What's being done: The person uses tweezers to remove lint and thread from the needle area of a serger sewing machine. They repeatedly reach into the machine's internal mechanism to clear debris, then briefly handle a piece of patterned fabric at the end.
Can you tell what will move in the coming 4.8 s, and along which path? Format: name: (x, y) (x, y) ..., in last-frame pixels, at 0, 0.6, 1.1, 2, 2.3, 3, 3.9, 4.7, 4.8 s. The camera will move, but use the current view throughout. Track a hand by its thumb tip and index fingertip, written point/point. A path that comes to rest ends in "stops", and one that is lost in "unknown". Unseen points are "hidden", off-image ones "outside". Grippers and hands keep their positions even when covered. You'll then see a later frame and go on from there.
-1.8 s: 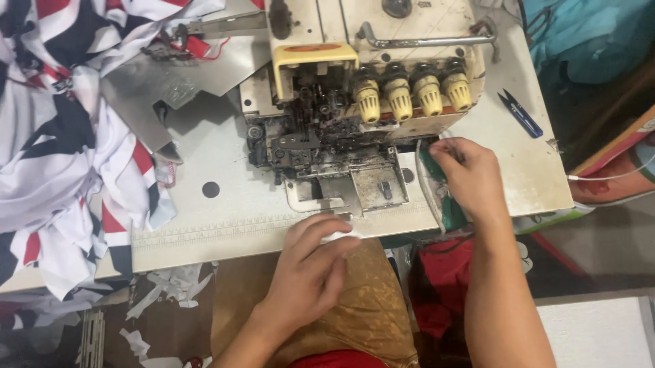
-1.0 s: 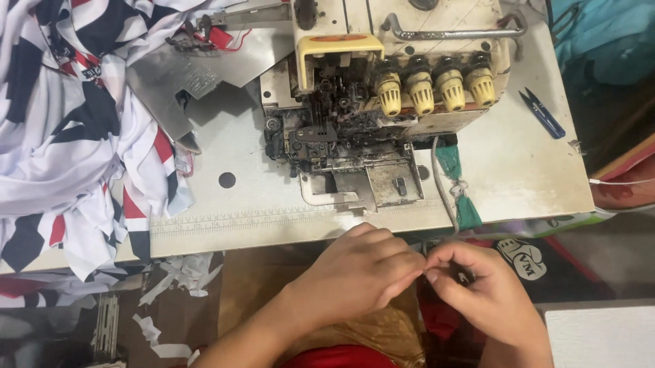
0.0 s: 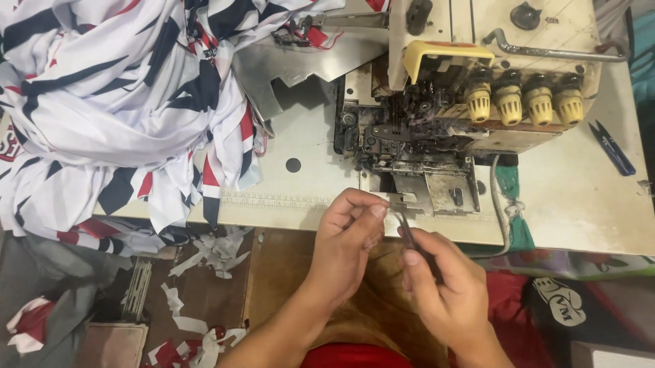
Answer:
curved metal tweezers: (416, 247) (414, 239) (412, 235) (442, 175) stops
left hand: (381, 210)/(381, 211) (388, 210)/(392, 207) (389, 207)/(391, 205) (314, 172)/(325, 164) (319, 174)/(331, 168) stops
right hand: (412, 258)/(409, 235) (412, 251)/(414, 226) (410, 244)/(408, 222) (445, 160)/(427, 150) (439, 155)/(423, 148) (436, 157)/(421, 154) (436, 155)/(422, 151) (438, 154)/(417, 150) (435, 155)/(422, 152)

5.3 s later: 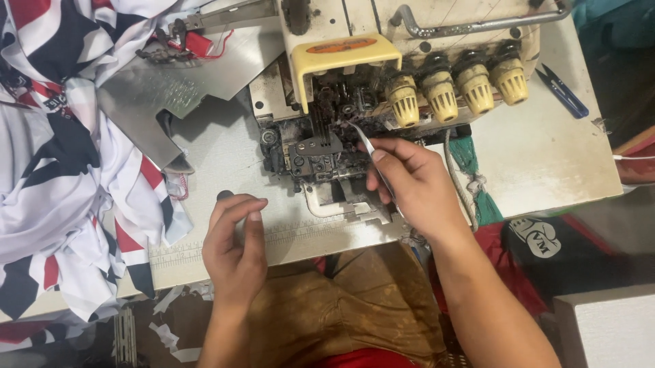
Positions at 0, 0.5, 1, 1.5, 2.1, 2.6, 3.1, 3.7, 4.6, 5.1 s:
curved metal tweezers: (381, 171) (375, 146) (372, 137) (372, 135) (374, 134) (376, 134) (371, 133) (372, 134) (500, 193) (529, 210)
right hand: (377, 155)/(363, 153) (382, 150)/(372, 139) (383, 140)/(371, 135) (386, 142)/(373, 135) (388, 143)/(376, 134) (389, 144)/(378, 135) (385, 139)/(372, 133) (384, 138)/(373, 135) (497, 176)/(484, 174) (532, 187)/(519, 185)

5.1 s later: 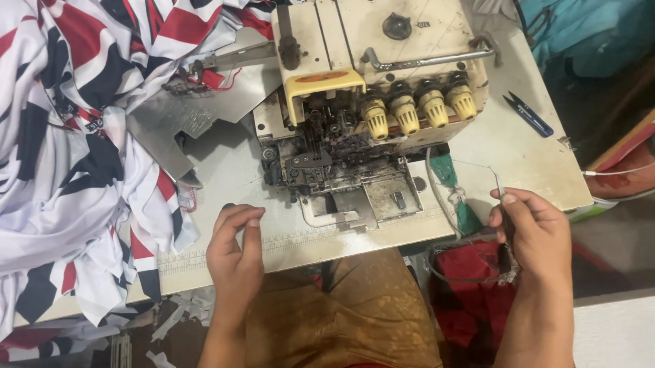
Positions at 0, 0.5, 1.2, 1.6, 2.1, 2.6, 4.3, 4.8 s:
curved metal tweezers: (506, 217) (513, 215) (500, 164) (528, 162) hidden hidden (436, 205) (437, 204)
shiny metal cloth plate: (194, 112) (194, 112) (194, 112) (194, 112) (194, 112) (194, 112) (267, 143) (263, 150)
hinged front looper cover: (391, 195) (391, 195) (391, 195) (391, 195) (391, 195) (385, 169) (370, 157) (370, 157)
left hand: (253, 220)/(265, 213) (251, 215)/(261, 205) (307, 139)/(303, 128) (282, 124)/(284, 128) (189, 128)/(198, 114) (177, 103)/(177, 101) (198, 122)/(190, 78) (216, 110)/(214, 89)
right hand: (506, 196)/(495, 195) (515, 191)/(505, 192) (503, 157)/(496, 156) (515, 166)/(504, 164) (363, 266)/(353, 250) (360, 182)/(361, 193) (426, 184)/(429, 202) (434, 180)/(435, 200)

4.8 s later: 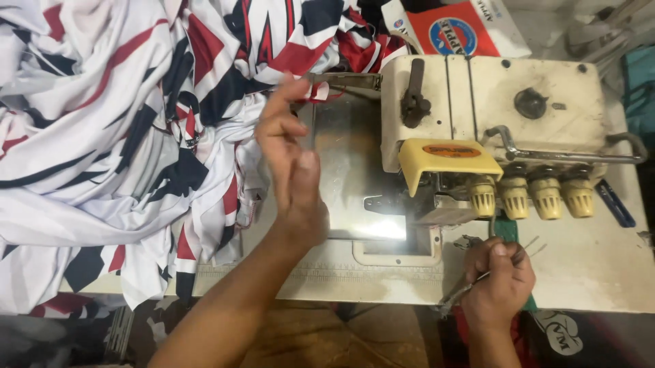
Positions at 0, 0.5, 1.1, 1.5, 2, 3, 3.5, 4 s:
curved metal tweezers: (493, 271) (560, 224) (548, 242) stops
metal presser foot arm: (340, 82) (332, 76) (322, 93) (371, 135) (370, 124) (366, 117) (374, 124) (373, 134)
dark presser foot lifter lever: (414, 98) (414, 98) (414, 98) (414, 98) (420, 84) (438, 88) (407, 101) (407, 101)
left hand: (328, 153)/(325, 126) (320, 90)/(301, 91) (318, 113)/(306, 110) (370, 176)/(368, 171) (373, 166)/(371, 154) (373, 174)/(378, 160) (379, 173)/(378, 163) (327, 140)/(329, 129)
right hand: (497, 247)/(494, 268) (545, 229)/(559, 204) (599, 228)/(588, 218) (428, 97)/(447, 31) (389, 86)/(447, 77) (429, 72)/(488, 83) unknown

